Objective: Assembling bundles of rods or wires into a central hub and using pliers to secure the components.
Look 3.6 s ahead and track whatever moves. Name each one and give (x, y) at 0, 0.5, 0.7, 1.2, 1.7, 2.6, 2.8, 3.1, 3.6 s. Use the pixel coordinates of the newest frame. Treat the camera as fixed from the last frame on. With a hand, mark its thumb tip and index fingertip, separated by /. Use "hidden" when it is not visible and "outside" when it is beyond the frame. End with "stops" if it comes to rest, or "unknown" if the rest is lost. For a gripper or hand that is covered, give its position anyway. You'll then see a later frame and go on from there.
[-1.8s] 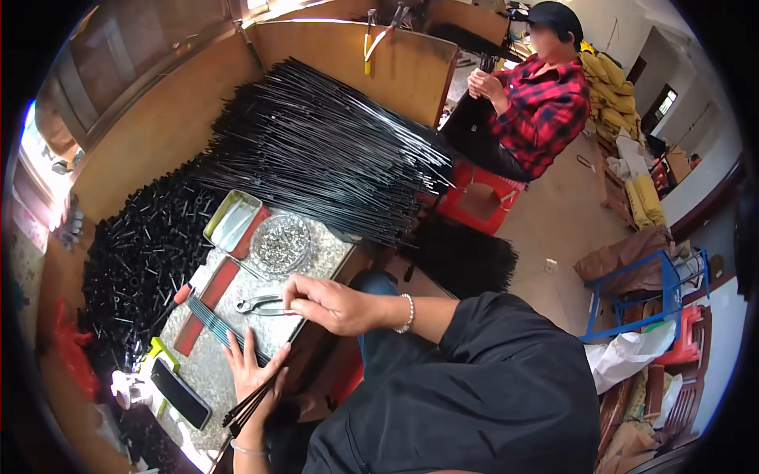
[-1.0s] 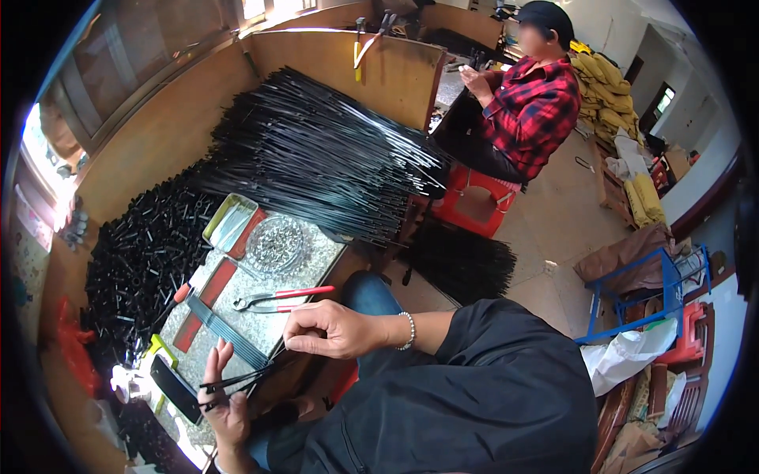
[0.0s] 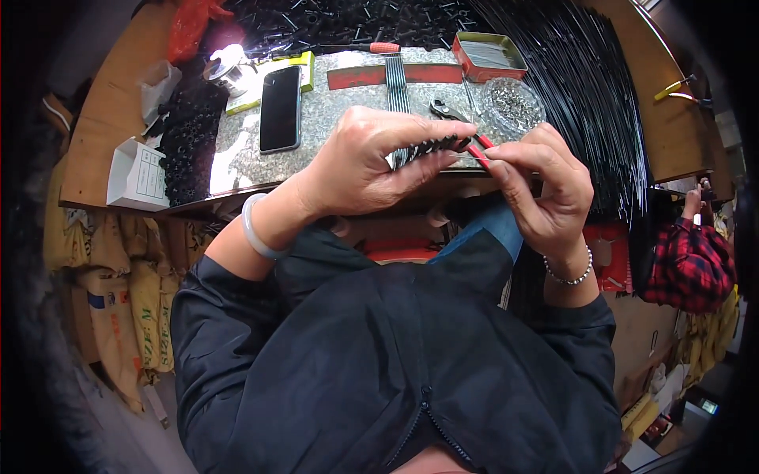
bundle of black umbrella ribs: (409, 152) (421, 164) (424, 164) (432, 166) (446, 167) (606, 250) (580, 253) (421, 217) (444, 223)
thin silver tie wire: hidden hidden (493, 153) (479, 161) (414, 170) hidden hidden hidden hidden
left hand: (443, 164)/(468, 132) (448, 169)/(464, 147) (448, 168)/(464, 148) (447, 175)/(460, 151) (455, 183)/(460, 157) (435, 207)/(448, 171) (426, 210)/(437, 199) (400, 190)/(404, 174) (487, 172)/(456, 59)
right hand: (493, 165)/(496, 156) (514, 168)/(521, 161) (511, 166)/(517, 156) (502, 164)/(495, 145) (458, 203)/(460, 136) (620, 241)/(593, 235) (625, 269)/(606, 255) (434, 238)/(455, 203) (406, 208)/(399, 214)

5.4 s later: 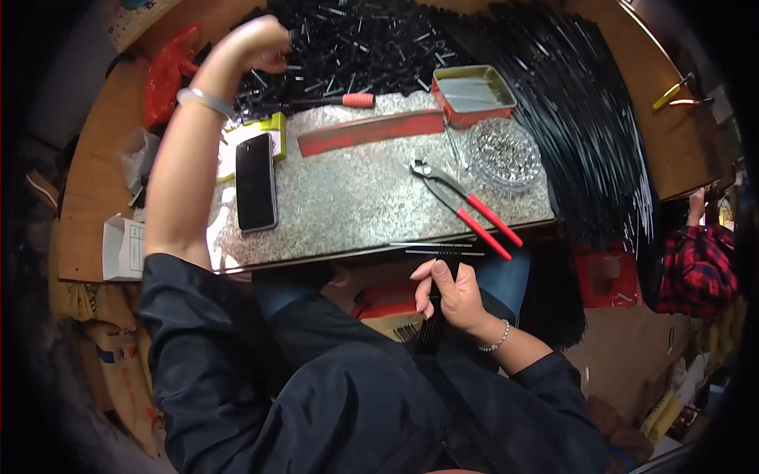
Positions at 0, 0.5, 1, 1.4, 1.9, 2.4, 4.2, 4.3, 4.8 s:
bundle of black umbrella ribs: (432, 326) (430, 327) (434, 336) (424, 337) (413, 356) stops
black plastic hub cap: hidden hidden (348, 74) (356, 207) (304, 283) (322, 285) (343, 286) (343, 287) (328, 294)
black plastic runner tube: hidden hidden hidden hidden (333, 270) (357, 276) (391, 280) stops
thin silver tie wire: hidden hidden (431, 265) (435, 274) (416, 284) stops
left hand: (269, 56)/(262, 53) (376, 74)/(369, 64) (364, 80)/(357, 81) (363, 210)/(360, 199) (337, 280)/(361, 270) (357, 288)/(383, 276) (390, 286)/(405, 273) (390, 289)/(405, 275) (362, 301)/(392, 267)
right hand: (434, 263)/(410, 281) (437, 264)/(413, 282) (433, 277)/(407, 291) (429, 293)/(407, 293) (412, 311)/(408, 305) (409, 315)/(397, 301) (407, 318)/(390, 307) stops

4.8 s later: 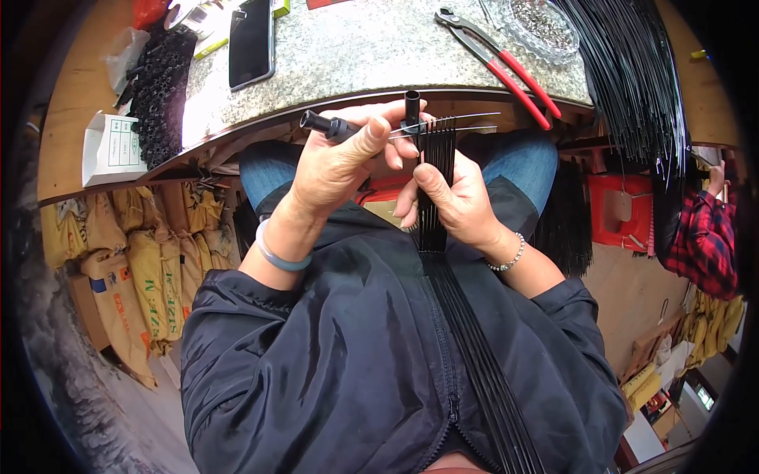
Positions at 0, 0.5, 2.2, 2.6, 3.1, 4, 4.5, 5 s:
bundle of black umbrella ribs: (433, 225) (436, 223) (434, 227) (435, 228) (437, 227) (436, 225) (437, 232) (456, 272)
black plastic hub cap: (328, 126) (357, 121) (394, 51) (417, 65) (421, 63) (428, 79) (448, 85) (476, 171)
black plastic runner tube: (412, 110) (422, 109) (422, 117) (426, 135) (429, 137) (432, 145) hidden hidden
thin silver tie wire: (445, 129) (452, 124) (447, 122) (452, 116) (454, 118) (457, 120) (447, 127) (465, 204)
left hand: (374, 122)/(412, 106) (423, 139)/(429, 111) (397, 51)/(432, 51) (421, 73)/(431, 65) (428, 89)/(446, 91) (427, 130)/(448, 85) (443, 146)/(456, 103) (447, 203)/(460, 162)
right hand: (425, 163)/(402, 152) (447, 155)/(410, 155) (447, 142)/(412, 194) (450, 135)/(415, 185) (454, 137)/(418, 187) (458, 140)/(422, 193) (468, 144)/(431, 197) (471, 201)/(426, 210)

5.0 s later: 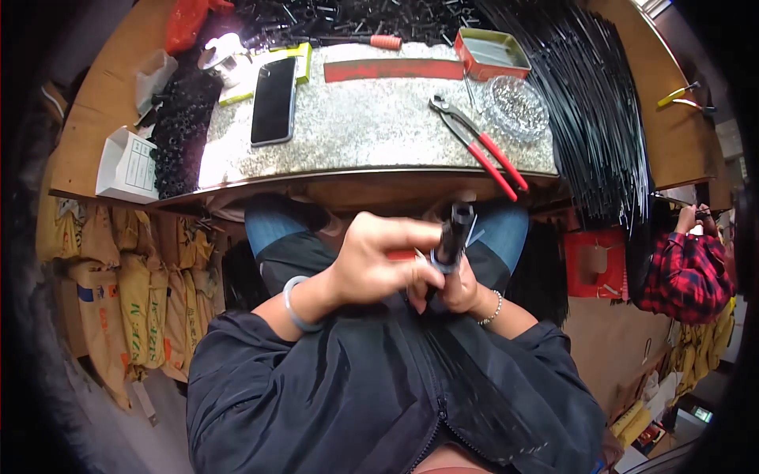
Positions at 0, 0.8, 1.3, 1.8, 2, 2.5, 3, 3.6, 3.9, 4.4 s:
bundle of black umbrella ribs: (436, 314) (429, 172) (406, 196) (405, 198) (403, 199) (399, 201) (402, 205) (394, 205) (391, 205) (397, 207)
black plastic hub cap: (454, 235) (438, 129) (427, 122) (420, 124) (415, 123) (407, 121) (401, 126) (387, 127) (375, 130) (387, 132)
thin silver tie wire: (445, 261) hidden hidden hidden hidden hidden (418, 162) (410, 163) (403, 164) hidden
left hand: (431, 259)/(442, 228) (399, 167)/(405, 119) (429, 166)/(423, 149) (418, 165)/(412, 141) (412, 164)/(414, 140) (411, 165)/(398, 134) (408, 169)/(399, 140) (388, 175)/(389, 139) (381, 181)/(382, 138) (380, 179)/(397, 145)
right hand: (450, 259)/(412, 266) (446, 169)/(410, 194) (425, 189)/(430, 174) (422, 182)/(414, 179) (414, 176)/(406, 179) (415, 179)/(410, 172) (412, 182)/(412, 178) (404, 182)/(404, 176) (401, 175)/(399, 174) (406, 180)/(389, 168)

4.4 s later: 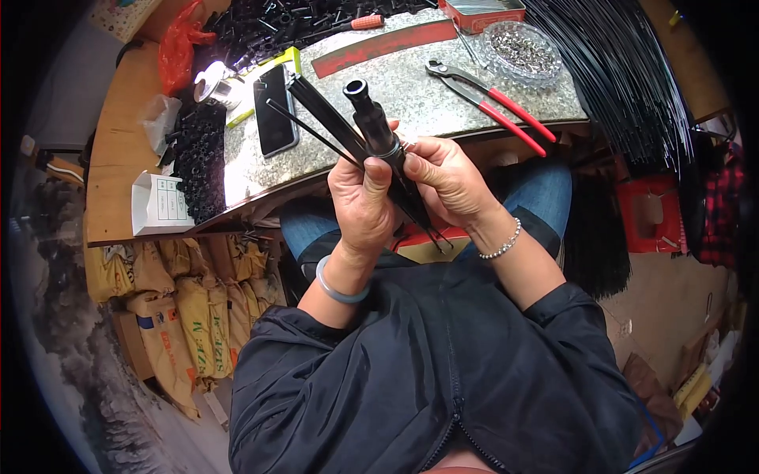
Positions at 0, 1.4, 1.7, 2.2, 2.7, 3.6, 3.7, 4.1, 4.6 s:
bundle of black umbrella ribs: (401, 192) (353, 168) (356, 172) (320, 174) (334, 157) (335, 145) (336, 147) (341, 163) (349, 174)
red-handled pliers: (486, 101) (486, 101) (486, 101) (486, 101) (486, 101) (471, 165) (471, 165) (467, 211) (459, 233)
black plastic hub cap: (370, 117) (325, 108) (349, 117) (294, 134) (311, 108) (321, 88) (324, 90) (329, 113) (338, 125)
thin silver tie wire: hidden (379, 147) (385, 151) (354, 163) (367, 143) (360, 115) (363, 117) (371, 144) (376, 149)
left hand: (369, 169)/(386, 127) (403, 129)/(407, 103) (402, 140)/(406, 112) (370, 140)/(374, 110) (378, 125)/(383, 95) (373, 113)/(376, 90) (377, 115)/(377, 92) (384, 140)/(391, 103) (395, 149)/(406, 119)
right hand: (405, 162)/(387, 153) (395, 171)/(408, 161) (397, 171)/(414, 164) outside (516, 151)/(543, 152) (515, 198)/(518, 159) (523, 202)/(519, 158) (515, 261)/(522, 257) (503, 317)/(470, 253)

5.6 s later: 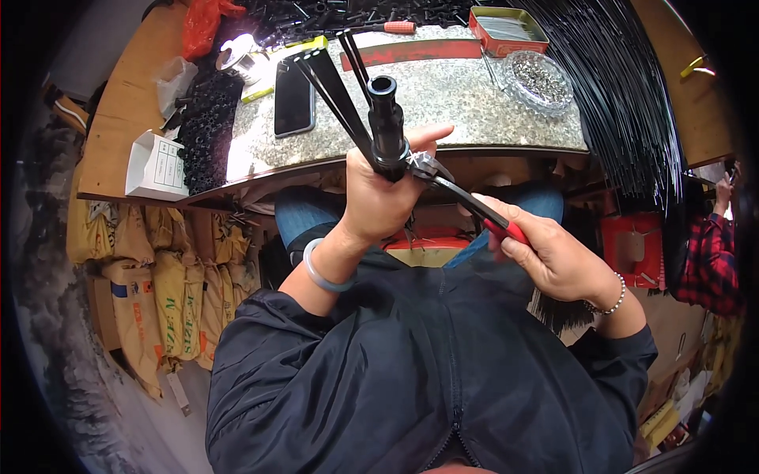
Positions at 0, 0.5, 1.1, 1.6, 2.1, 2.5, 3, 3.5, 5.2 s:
bundle of black umbrella ribs: (382, 169) (369, 149) (396, 160) (365, 141) (372, 158) (368, 162) (374, 160) (376, 156) (386, 142)
red-handled pliers: (477, 207) (502, 189) (483, 83) (519, 159) (491, 227) (483, 233) (484, 198) (477, 196) (531, 63)
black plastic hub cap: (385, 118) (360, 95) (408, 102) (366, 82) (376, 94) (373, 101) (379, 104) (383, 97) (391, 93)
thin silver tie wire: (404, 146) (402, 136) (400, 125) (398, 117) hidden hidden hidden hidden hidden
left hand: (430, 152)/(445, 130) (428, 133)/(443, 108) (446, 134)/(459, 117) (410, 109)/(422, 96) (420, 124)/(437, 116) (423, 136)/(440, 135) (428, 132)/(441, 125) (428, 129)/(439, 119) (439, 116)/(449, 106)
right hand: (501, 245)/(481, 199) (527, 218)/(532, 201) (436, 170)/(448, 129) (537, 188)/(536, 155) (510, 294)/(520, 268) (509, 318)/(487, 284) (493, 236)/(514, 179) (505, 238)/(484, 176) (546, 73)/(549, 70)

